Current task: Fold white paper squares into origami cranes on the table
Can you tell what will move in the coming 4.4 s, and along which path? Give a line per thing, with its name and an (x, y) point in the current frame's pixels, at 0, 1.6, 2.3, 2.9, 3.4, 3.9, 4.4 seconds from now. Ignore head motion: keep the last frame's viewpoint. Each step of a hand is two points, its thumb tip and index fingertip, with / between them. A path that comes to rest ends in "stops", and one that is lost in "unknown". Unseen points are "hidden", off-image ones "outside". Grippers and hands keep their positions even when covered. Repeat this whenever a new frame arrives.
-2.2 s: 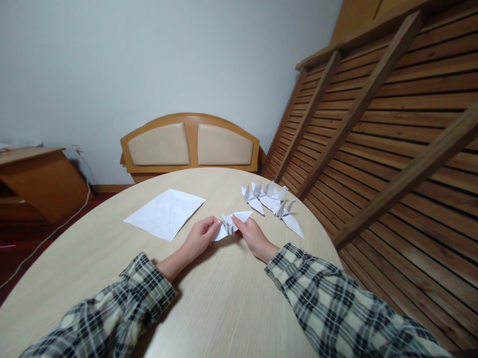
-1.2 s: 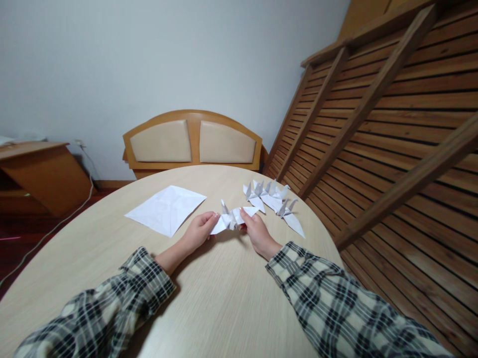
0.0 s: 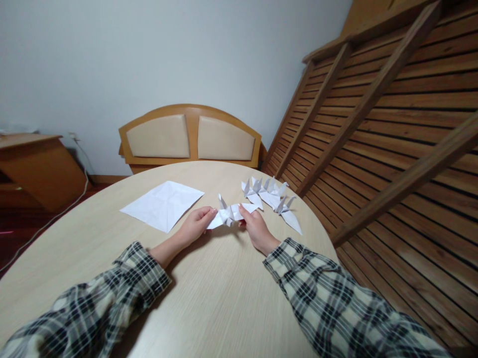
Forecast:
white origami crane: (229, 214) (263, 198) (272, 213) stops
creased white paper square: (163, 205) (163, 205) (163, 205) (163, 205) (161, 201) (185, 199) (192, 213)
left hand: (220, 211)/(217, 224) (205, 199)/(205, 200) unknown
right hand: (238, 205)/(236, 214) (280, 208)/(282, 210) (288, 223)/(288, 220) (237, 201)/(232, 196) (222, 204)/(216, 201) (221, 198)/(213, 203) (216, 214)/(215, 206)

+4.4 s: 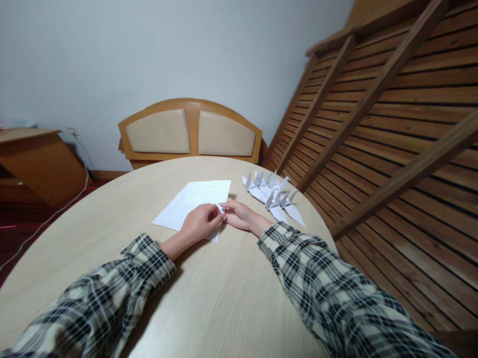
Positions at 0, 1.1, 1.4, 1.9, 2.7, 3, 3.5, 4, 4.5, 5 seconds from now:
creased white paper square: (196, 206) (210, 198) (209, 197) (209, 196) (208, 203) (208, 217) (208, 232) (206, 233) (209, 214) (219, 205)
left hand: (223, 215)/(217, 220) (189, 202)/(194, 194) (189, 199)/(193, 193) (189, 199)/(192, 188) (180, 187)/(189, 187) (181, 188)/(193, 200) (207, 215)/(200, 221) (206, 215)/(205, 220) (203, 204)/(202, 207) (208, 199)/(204, 206)
right hand: (219, 208)/(218, 200) (236, 202)/(230, 189) (235, 201)/(230, 190) (233, 201)/(230, 191) (235, 202)/(235, 197) (236, 206)/(234, 205) (234, 211)/(232, 212) (233, 209)/(231, 209) (234, 187)/(227, 191) (224, 201)/(222, 201)

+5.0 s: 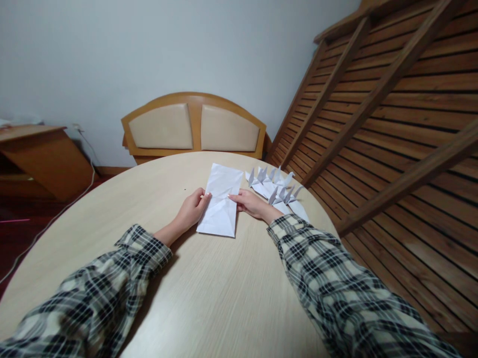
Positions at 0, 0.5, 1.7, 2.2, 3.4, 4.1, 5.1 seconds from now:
creased white paper square: (221, 201) (223, 198) (221, 194) (225, 189) (210, 185) (201, 187) (204, 186)
left hand: (211, 195)/(206, 202) (218, 203)/(218, 206) (215, 198)/(216, 200) (218, 203)/(208, 217) (206, 189)/(204, 201) (202, 188)/(204, 189) (209, 194)/(208, 195)
right hand: (227, 197)/(225, 197) (229, 194)/(227, 196) (223, 201)/(222, 198) (228, 194)/(225, 194) (225, 197)/(225, 201) (231, 190)/(229, 192) (236, 189)/(233, 185)

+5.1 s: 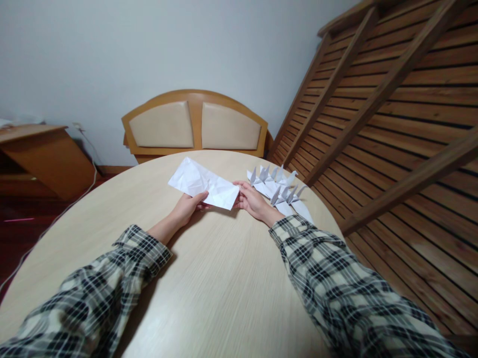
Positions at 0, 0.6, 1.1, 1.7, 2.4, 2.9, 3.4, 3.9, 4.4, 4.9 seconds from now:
right hand: (237, 189)/(234, 185) (232, 196)/(232, 190) (233, 194)/(233, 190) (233, 190)/(235, 192) (234, 192)/(235, 187) (229, 197)/(230, 196) (226, 202)/(232, 200) (224, 206)/(226, 203) (226, 200)/(228, 200) (227, 196)/(232, 199)

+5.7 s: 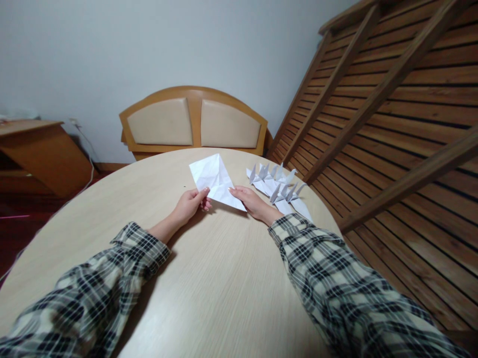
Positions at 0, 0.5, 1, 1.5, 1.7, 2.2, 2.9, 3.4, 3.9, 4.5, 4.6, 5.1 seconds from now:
creased white paper square: (216, 182) (219, 185) (223, 184) (224, 188) (211, 176) (208, 181) (214, 184) (216, 185) (221, 187) (222, 188) (223, 188) (220, 183)
left hand: (211, 189)/(210, 201) (214, 192)/(211, 203) (206, 197)/(208, 174) (208, 195)/(219, 182) (198, 183)/(204, 180) (200, 184)/(202, 185) (213, 193)/(212, 188) (212, 193)/(213, 190) (222, 208)/(223, 193) (221, 209)/(223, 195) (220, 208)/(223, 196) (215, 200)/(218, 199)
right hand: (227, 190)/(227, 196) (227, 191)/(225, 197) (230, 186)/(228, 191) (231, 182)/(226, 196) (229, 187)/(224, 196) (226, 190)/(232, 194) (227, 192)/(230, 197) (229, 191)/(229, 194) (232, 188)/(234, 189) (233, 190)/(234, 189) (233, 190)/(234, 189) (237, 177)/(233, 187)

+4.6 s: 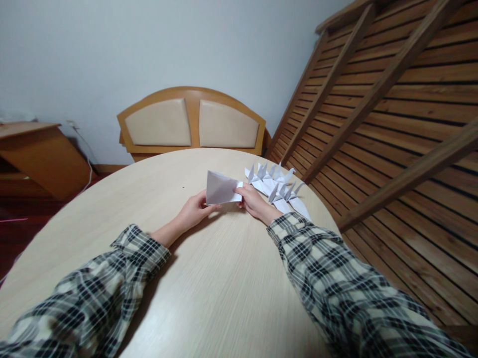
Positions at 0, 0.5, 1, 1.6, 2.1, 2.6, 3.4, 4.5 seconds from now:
creased white paper square: (222, 189) (219, 184) (211, 181) (212, 181) (210, 180) (206, 179) (221, 199) (216, 201)
left hand: (219, 209)/(222, 197) (214, 200)/(217, 199) (211, 192)/(214, 200) (212, 193)/(212, 200) (206, 188)/(206, 199) (200, 185)/(203, 195) (213, 194)/(212, 205) (210, 190)/(212, 197)
right hand: (232, 191)/(233, 189) (236, 178)/(231, 187) (234, 181)/(232, 190) (229, 187)/(232, 194) (227, 191)/(231, 198) (226, 193)/(231, 200) (233, 186)/(230, 199) (224, 198)/(226, 203)

